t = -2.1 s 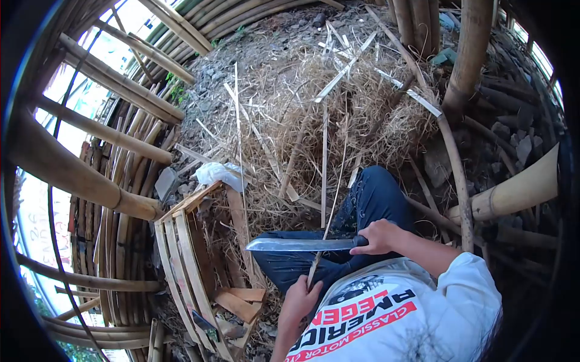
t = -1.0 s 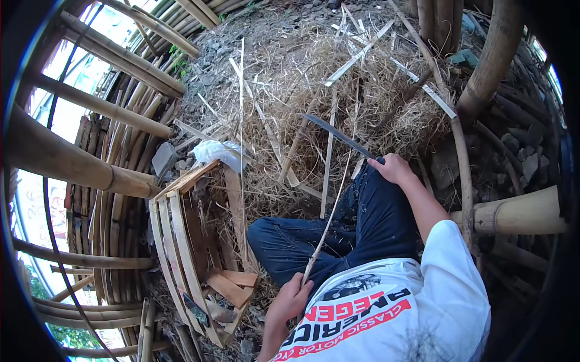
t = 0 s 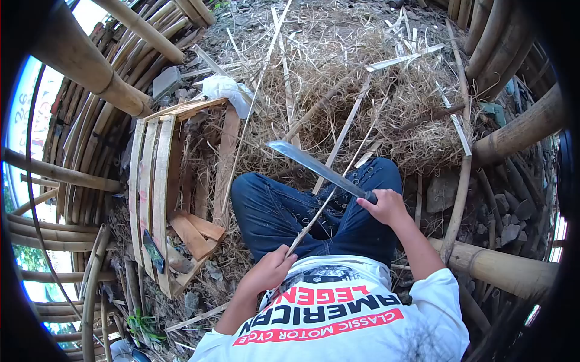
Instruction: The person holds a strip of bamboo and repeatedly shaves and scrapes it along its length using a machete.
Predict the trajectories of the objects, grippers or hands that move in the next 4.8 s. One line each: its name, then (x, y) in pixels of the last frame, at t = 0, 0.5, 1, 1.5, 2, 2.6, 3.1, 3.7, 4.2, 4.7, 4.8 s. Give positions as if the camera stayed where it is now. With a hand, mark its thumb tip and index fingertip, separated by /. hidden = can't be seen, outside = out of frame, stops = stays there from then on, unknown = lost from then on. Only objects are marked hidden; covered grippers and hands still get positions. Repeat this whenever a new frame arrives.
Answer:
machete: (326, 172) (369, 130) (328, 175) (311, 191) (314, 185) (363, 125) (330, 166) (307, 189) (322, 165) (365, 124) (363, 123)
long thin bamboo strip: (332, 194) (338, 191) (332, 194) (334, 191) (336, 181) (336, 188) (332, 192) (334, 189) (331, 191) (333, 192) (331, 188)
right hand: (357, 200)/(373, 204) (383, 158)/(393, 171) (353, 207)/(368, 211) (340, 219)/(359, 223) (342, 210)/(362, 212) (377, 152)/(389, 164) (354, 199)/(369, 205) (337, 215)/(357, 216) (349, 189)/(370, 193) (381, 151)/(392, 162) (380, 147)/(393, 160)

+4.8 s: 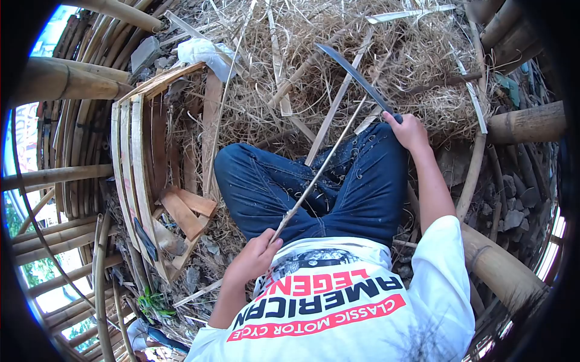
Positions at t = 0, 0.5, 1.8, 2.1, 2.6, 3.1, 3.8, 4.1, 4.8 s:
machete: (364, 83) (298, 167) (330, 107) (328, 108) (358, 78) (365, 81) (278, 205) (279, 198) (347, 121)
long thin bamboo strip: (325, 164) (326, 165) (321, 170) (320, 167) (320, 173) (323, 171) (321, 179) stops
left hand: (281, 241)/(275, 245) (282, 238)/(274, 242) (282, 239)/(277, 243) (281, 237)/(277, 243) (275, 240)/(272, 245) (281, 239)/(280, 244) stops
right hand: (385, 114)/(399, 129) (331, 203)/(354, 205) (360, 139)/(381, 149) (359, 135)/(380, 147) (377, 114)/(390, 129) (381, 111)/(396, 124) (315, 231)/(342, 227) (318, 225)/(346, 219) (376, 158)/(392, 168)

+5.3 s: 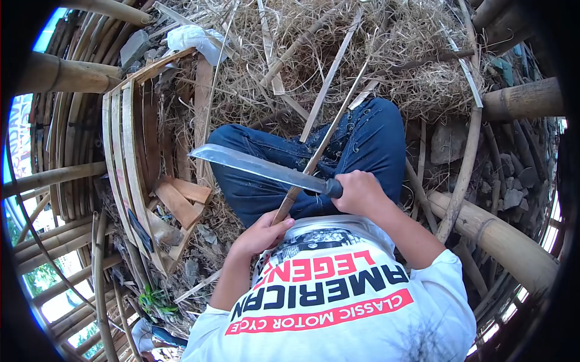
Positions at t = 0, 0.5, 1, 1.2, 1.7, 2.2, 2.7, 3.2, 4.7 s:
machete: (276, 173) (313, 127) (343, 84) (351, 69) (339, 83) (292, 168) (344, 86) (362, 55) (292, 151)
long thin bamboo strip: (321, 149) (322, 160) (319, 164) (319, 166) (321, 160) (324, 156) (325, 156) (324, 153) (319, 153)
left hand: (293, 220)/(289, 226) (304, 237)/(294, 233) (299, 247)/(288, 242) (298, 248)/(289, 243) (301, 241)/(290, 235) (303, 243)/(293, 233) (301, 245)/(292, 236) (296, 234)/(285, 230) (282, 221)/(273, 221)
right hand: (335, 196)/(341, 192) (367, 162)/(371, 158) (383, 130)/(388, 128) (392, 111)/(396, 110) (378, 132)/(383, 129) (352, 188)/(356, 184) (389, 129)/(394, 126) (394, 100)/(398, 101) (328, 185)/(351, 186)

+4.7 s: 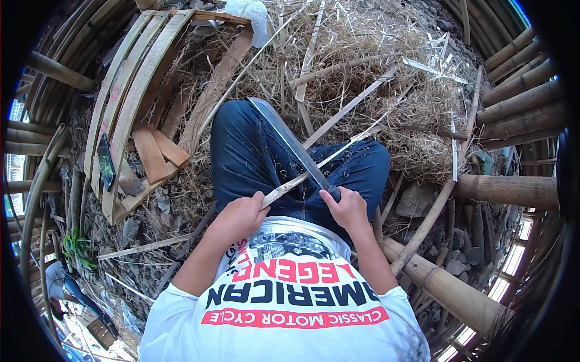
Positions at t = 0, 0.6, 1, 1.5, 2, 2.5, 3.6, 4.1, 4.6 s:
machete: (299, 151) (312, 143) (338, 129) (340, 126) (365, 110) (364, 103) (287, 172) (317, 143) (367, 109)
long thin bamboo strip: (326, 161) (332, 159) (328, 164) (326, 163) (319, 172) (316, 170) (326, 168) (327, 167) (323, 170)
left hand: (267, 209)/(257, 206) (265, 212)/(255, 207) (263, 216)/(254, 210) (263, 216)/(253, 210) (251, 231)/(243, 223) (245, 224)/(236, 217) (280, 215)/(274, 216) (281, 216)/(277, 220) (277, 224)/(275, 226)
right hand: (321, 192)/(336, 201) (331, 185)/(343, 197) (350, 171)/(358, 184) (354, 166)/(363, 178) (372, 141)/(379, 157) (372, 135)/(383, 151) (312, 207)/(330, 213) (339, 180)/(352, 189) (377, 143)/(383, 157)

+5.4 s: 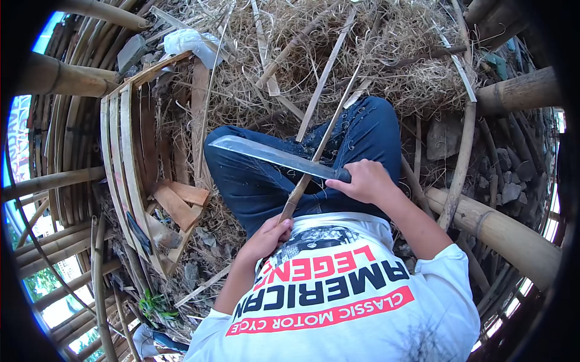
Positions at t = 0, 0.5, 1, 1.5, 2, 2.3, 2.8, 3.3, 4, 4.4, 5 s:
machete: (290, 160) (316, 105) (342, 54) (321, 106) (286, 165) (306, 127) (321, 99) (326, 84) (348, 55) (331, 75) (354, 55)
long thin bamboo strip: (319, 151) (319, 152) (319, 158) (320, 153) (319, 155) (320, 154) (317, 155) (317, 155) (313, 170) (316, 159) (318, 164)
left hand: (290, 220)/(293, 227) (291, 223)/(292, 230) (292, 230)/(291, 234) (286, 215)/(292, 229) (283, 211)/(291, 227) (286, 215)/(293, 229) (286, 220)/(291, 232) (289, 222)/(290, 233) (285, 241)/(288, 244) (287, 234)/(289, 238) (294, 249)/(286, 245)
right hand: (328, 184)/(354, 181) (347, 128)/(371, 131) (361, 81)/(380, 91) (346, 139)/(368, 144) (327, 187)/(352, 183) (340, 153)/(365, 153) (350, 126)/(372, 133) (355, 109)/(376, 118) (367, 81)/(383, 92) (359, 109)/(376, 118) (371, 83)/(389, 95)

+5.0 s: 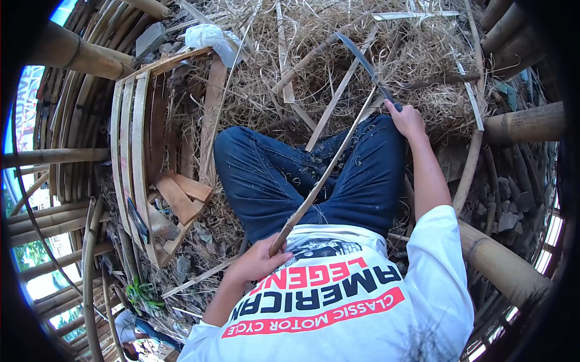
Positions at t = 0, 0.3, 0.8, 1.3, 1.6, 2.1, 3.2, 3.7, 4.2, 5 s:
machete: (372, 72) (379, 80) (298, 164) (278, 193) (311, 152) (274, 184) (303, 172) (292, 187) (289, 190) (297, 179)
long thin bamboo strip: (325, 176) (326, 171) (327, 168) (322, 174) (322, 180) (324, 176) (325, 180) (323, 184) (319, 188) (318, 190)
left hand: (293, 255)/(285, 250) (288, 239)/(274, 235) (285, 235)/(274, 231) (287, 238)/(275, 233) (288, 240)/(276, 234) (295, 238)/(290, 235) stops
right hand: (384, 102)/(400, 116) (388, 112)/(397, 131) (328, 201)/(350, 202) (316, 224)/(341, 219) (338, 185)/(359, 192) (315, 220)/(336, 218) (336, 213)/(355, 214) (334, 218)/(355, 217) (329, 224)/(349, 222) (335, 209)/(356, 205)

